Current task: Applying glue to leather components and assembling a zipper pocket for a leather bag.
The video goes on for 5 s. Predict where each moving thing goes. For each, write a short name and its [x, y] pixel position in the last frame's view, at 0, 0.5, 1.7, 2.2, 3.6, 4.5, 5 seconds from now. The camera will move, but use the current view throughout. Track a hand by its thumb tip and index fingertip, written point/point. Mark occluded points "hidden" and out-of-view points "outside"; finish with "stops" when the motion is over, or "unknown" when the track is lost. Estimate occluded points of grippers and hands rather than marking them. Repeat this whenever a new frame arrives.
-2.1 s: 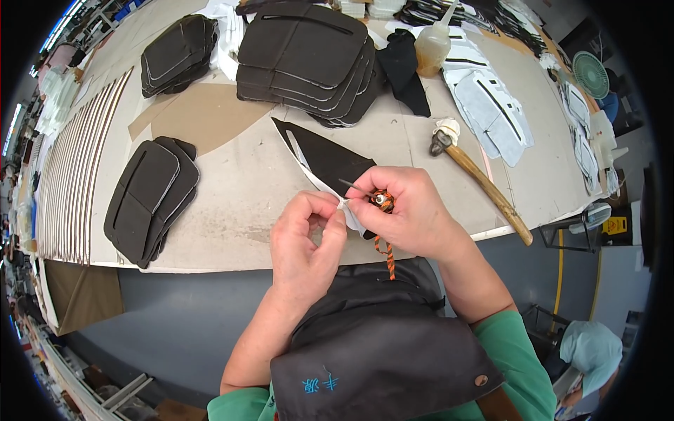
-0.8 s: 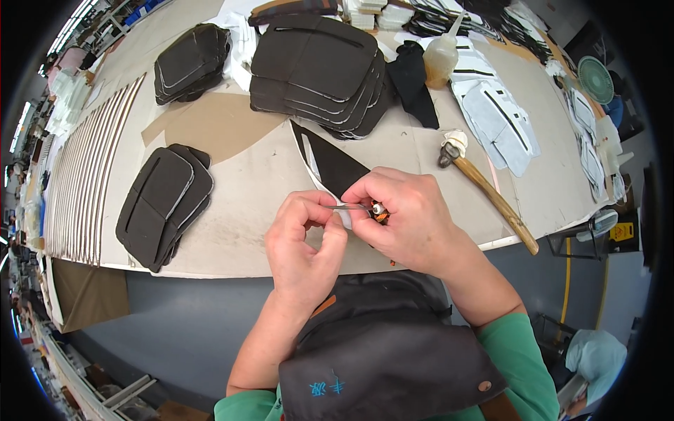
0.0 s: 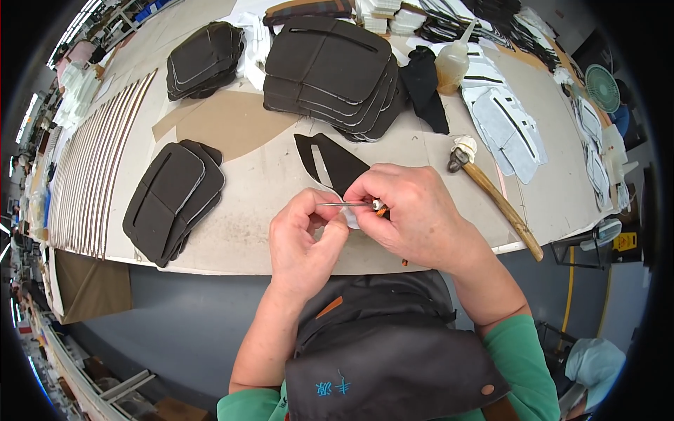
dark leather pocket panel with zipper slot and white backing: [341, 174] [351, 179] [356, 184] [358, 179] [355, 179] [354, 199] [351, 191]
awl with orange braided cord: [377, 206] [394, 214] [422, 203] [411, 226] [405, 214] [490, 196] [364, 249]
left hand: [335, 213]/[337, 212] [347, 216]/[344, 218] [358, 228]/[351, 226] [365, 227]/[361, 225] [362, 232]/[354, 229] [330, 254]/[323, 252] [311, 242]/[322, 229]
right hand: [356, 213]/[364, 204] [374, 217]/[372, 209] [390, 210]/[393, 205] [387, 227]/[383, 220] [386, 221]/[385, 214] [460, 189]/[458, 181] [340, 259]/[349, 246]

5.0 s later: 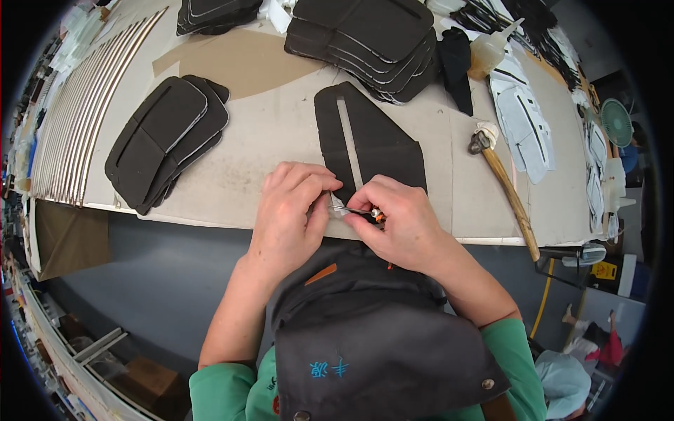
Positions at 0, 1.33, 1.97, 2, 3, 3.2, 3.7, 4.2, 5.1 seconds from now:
awl with orange braided cord: [376, 215] [365, 242] [367, 235] [368, 236] [427, 222] [439, 225] [443, 225] [433, 217] [425, 208]
left hand: [318, 199]/[333, 186] [312, 215]/[338, 192] [303, 210]/[323, 199] [303, 210]/[322, 197] [349, 205]/[360, 186] [369, 204]/[369, 201] [373, 205]/[376, 202] [375, 209]/[381, 207] [377, 207]/[383, 203]
right hand: [348, 222]/[360, 209] [368, 233]/[343, 219] [349, 240]/[340, 206] [349, 241]/[340, 207] [396, 220]/[401, 218] [408, 221]/[414, 218] [414, 220]/[423, 219] [407, 218]/[410, 209] [399, 209]/[405, 209]

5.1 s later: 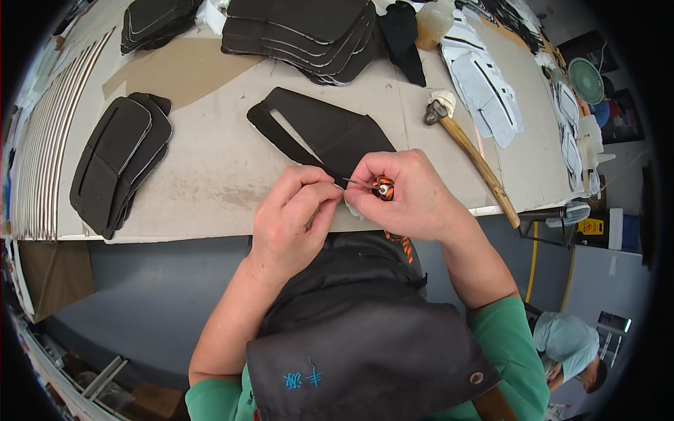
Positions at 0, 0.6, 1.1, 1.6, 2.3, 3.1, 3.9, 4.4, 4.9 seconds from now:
awl with orange braided cord: [382, 188] [378, 185] [382, 180] [381, 182] hidden [374, 186] [412, 185] [413, 180] [433, 152]
left hand: [330, 195]/[333, 190] [332, 198]/[334, 192] [331, 201]/[333, 194] [321, 206]/[325, 207] [324, 210]/[322, 206] [324, 209]/[325, 202] [345, 193]/[346, 175] [345, 176]/[339, 177] [342, 174]/[332, 168]

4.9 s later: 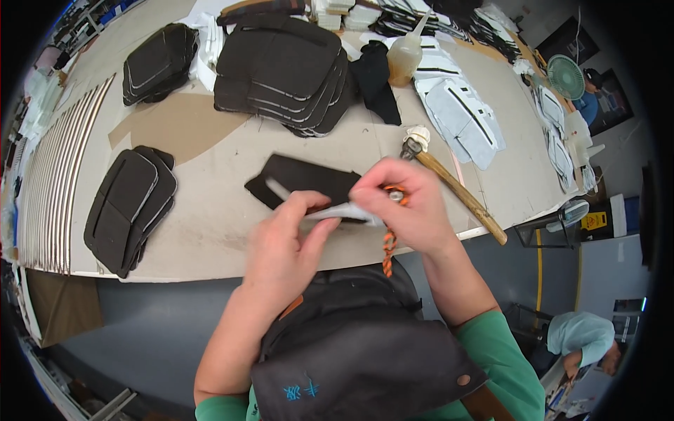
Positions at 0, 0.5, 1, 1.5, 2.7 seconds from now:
dark leather pocket panel with zipper slot and white backing: [316, 189] [279, 225] [266, 227] stops
awl with orange braided cord: [395, 196] [422, 172] [451, 167] [476, 165] [476, 165]
left hand: [324, 220]/[315, 215] [264, 181]/[261, 169] [287, 232]/[286, 197] [263, 223]/[250, 187] [273, 240]/[274, 205]
right hand: [360, 198]/[359, 194] [396, 163]/[404, 172] [421, 164]/[431, 171] [410, 181]/[402, 152] [301, 236]/[285, 209]

